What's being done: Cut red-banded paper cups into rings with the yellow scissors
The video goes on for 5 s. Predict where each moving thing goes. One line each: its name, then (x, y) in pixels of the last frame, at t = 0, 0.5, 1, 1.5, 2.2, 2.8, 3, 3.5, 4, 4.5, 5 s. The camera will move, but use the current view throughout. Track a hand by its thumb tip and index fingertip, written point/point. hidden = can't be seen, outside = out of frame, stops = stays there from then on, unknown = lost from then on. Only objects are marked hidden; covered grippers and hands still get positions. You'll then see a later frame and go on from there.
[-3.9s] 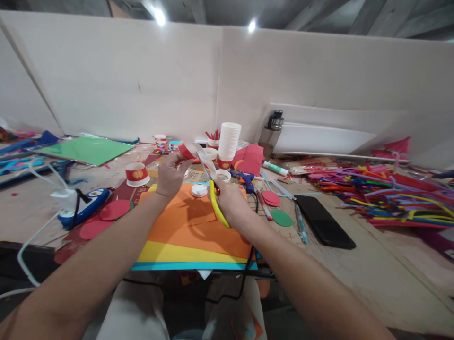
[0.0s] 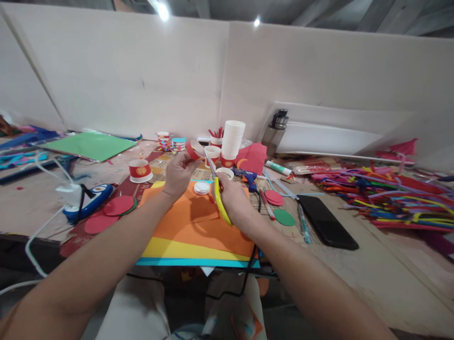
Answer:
yellow-handled scissors: (216, 180) (232, 171) (243, 160) (234, 165) (225, 178) (217, 180) stops
red paper cup ring: (195, 149) (195, 155) (207, 160) (199, 164) (193, 158) (194, 161) (194, 161) (192, 159) (192, 162) (190, 159) (191, 162)
left hand: (203, 161)/(198, 156) (186, 150)/(187, 150) (199, 158)/(201, 157) (209, 164)/(205, 161) (197, 150)/(191, 151) (201, 150)/(193, 154) (200, 151)/(192, 155) (199, 155)/(189, 160) (200, 157)/(189, 161) (199, 154)/(192, 157) (202, 158)/(194, 160)
right hand: (216, 188)/(211, 180) (223, 175)/(222, 168) (225, 168)/(233, 155) (218, 168)/(225, 161) (221, 183)/(218, 171) (216, 186)/(213, 175) (216, 186)/(213, 176) stops

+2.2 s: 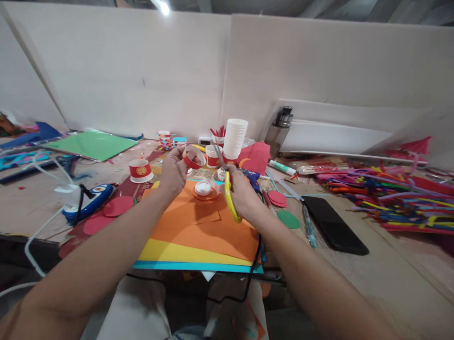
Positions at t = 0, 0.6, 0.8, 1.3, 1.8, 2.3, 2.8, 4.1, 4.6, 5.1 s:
left hand: (198, 149)/(191, 151) (201, 149)/(193, 154) (201, 150)/(193, 154) (199, 155)/(190, 160) (200, 156)/(189, 161) (199, 154)/(192, 157) (203, 158)/(195, 160) (203, 156)/(199, 160) (201, 162)/(196, 162) (200, 157)/(193, 163)
right hand: (222, 184)/(219, 171) (217, 186)/(214, 175) (217, 187)/(214, 176) (217, 187)/(214, 180) (217, 186)/(216, 179) (218, 187)/(214, 179) (216, 187)/(216, 179) (218, 186)/(217, 178) (218, 187)/(218, 176) (217, 187)/(217, 180)

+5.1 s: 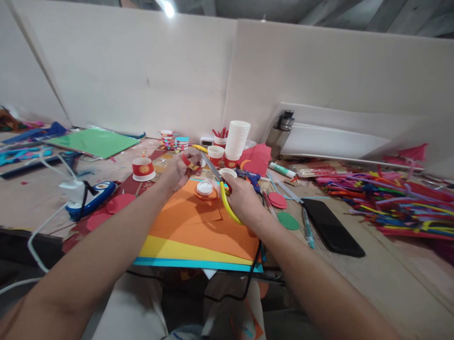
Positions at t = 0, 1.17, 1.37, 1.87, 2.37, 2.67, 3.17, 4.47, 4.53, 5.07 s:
yellow-handled scissors: (222, 183) (234, 168) (235, 169) (238, 172) (224, 180) stops
red paper cup ring: (192, 159) (210, 174) (210, 174) (218, 176) (195, 161) (195, 162) (195, 163) (195, 162) (195, 162) (197, 167)
left hand: (203, 157)/(196, 163) (210, 176)/(207, 173) (217, 169)/(213, 172) (220, 173)/(218, 169) (205, 156)/(195, 159) (208, 159)/(201, 160) (208, 160)/(195, 163) (208, 162)/(202, 165) (208, 161)/(203, 164) (209, 159)/(201, 161)
right hand: (219, 187)/(219, 180) (217, 174)/(224, 162) (221, 175)/(227, 164) (221, 177)/(228, 168) (218, 184)/(217, 174) (220, 186)/(215, 178) (221, 187)/(216, 181) (221, 186)/(218, 177) (222, 186)/(218, 178) (220, 186)/(218, 173)

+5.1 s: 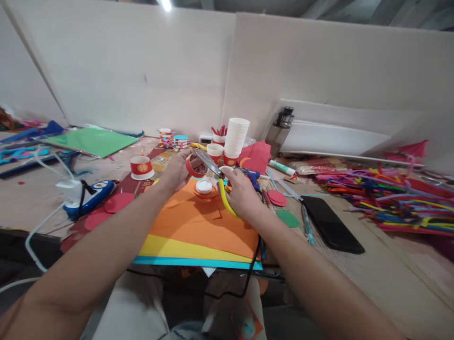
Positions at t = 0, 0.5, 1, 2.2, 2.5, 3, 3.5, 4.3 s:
yellow-handled scissors: (221, 179) (220, 180) (229, 186) (243, 192) stops
red paper cup ring: (196, 165) (195, 165) (191, 159) (196, 173) (192, 171) (199, 180) (191, 173) (197, 171)
white paper cup base: (204, 186) (204, 186) (204, 186) (204, 186) (201, 186) (212, 176) (188, 194) (212, 167)
left hand: (208, 157)/(199, 159) (207, 161)/(201, 163) (200, 160)/(192, 157) (202, 166)/(203, 160) (195, 161)/(195, 158) (204, 174)/(201, 174) (190, 181)/(195, 181) (200, 178)/(201, 166)
right hand: (219, 185)/(217, 171) (221, 184)/(216, 173) (234, 190)/(233, 184) (202, 179)/(209, 158) (203, 188)/(205, 183) (211, 180)/(212, 169) (193, 199)/(188, 185) (209, 175)/(213, 163)

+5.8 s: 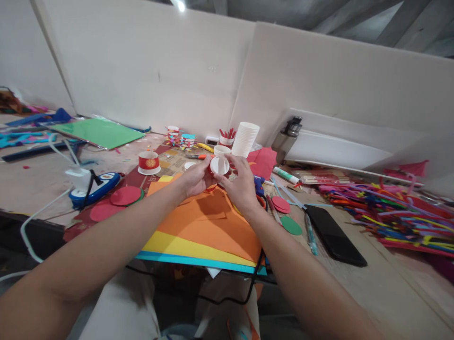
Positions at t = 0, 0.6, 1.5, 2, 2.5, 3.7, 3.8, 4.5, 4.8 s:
left hand: (212, 152)/(225, 157) (212, 152)/(225, 156) (218, 158)/(225, 156) (215, 154)/(226, 156) (215, 156)/(221, 160) (220, 161)/(218, 167) (222, 161)/(218, 168) (223, 164)/(217, 167) (221, 165)/(218, 162)

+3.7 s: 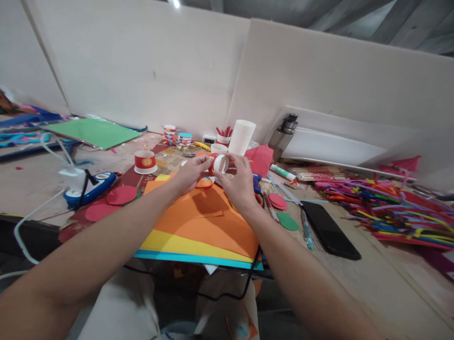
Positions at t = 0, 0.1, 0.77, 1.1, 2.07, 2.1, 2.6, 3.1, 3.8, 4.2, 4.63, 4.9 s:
red paper cup ring: (214, 165) (214, 165) (214, 166) (211, 166) (212, 169) (212, 169) (209, 175) (215, 168) (215, 165) stops
left hand: (217, 158)/(215, 165) (218, 159)/(215, 165) (219, 161)/(214, 165) (218, 162)/(215, 159) (219, 164)/(220, 163) (219, 163)/(221, 163) (213, 159)/(223, 167) (217, 160)/(224, 158) (214, 155)/(222, 150) (215, 156)/(224, 161) (217, 161)/(214, 166) (218, 162)/(217, 169)
right hand: (216, 171)/(223, 155) (217, 171)/(222, 155) (217, 171)/(221, 155) (214, 172)/(220, 153) (225, 162)/(224, 161) (225, 162)/(224, 161) (222, 167)/(218, 165) (220, 169)/(220, 157) (213, 174)/(221, 154) (216, 173)/(223, 155) stops

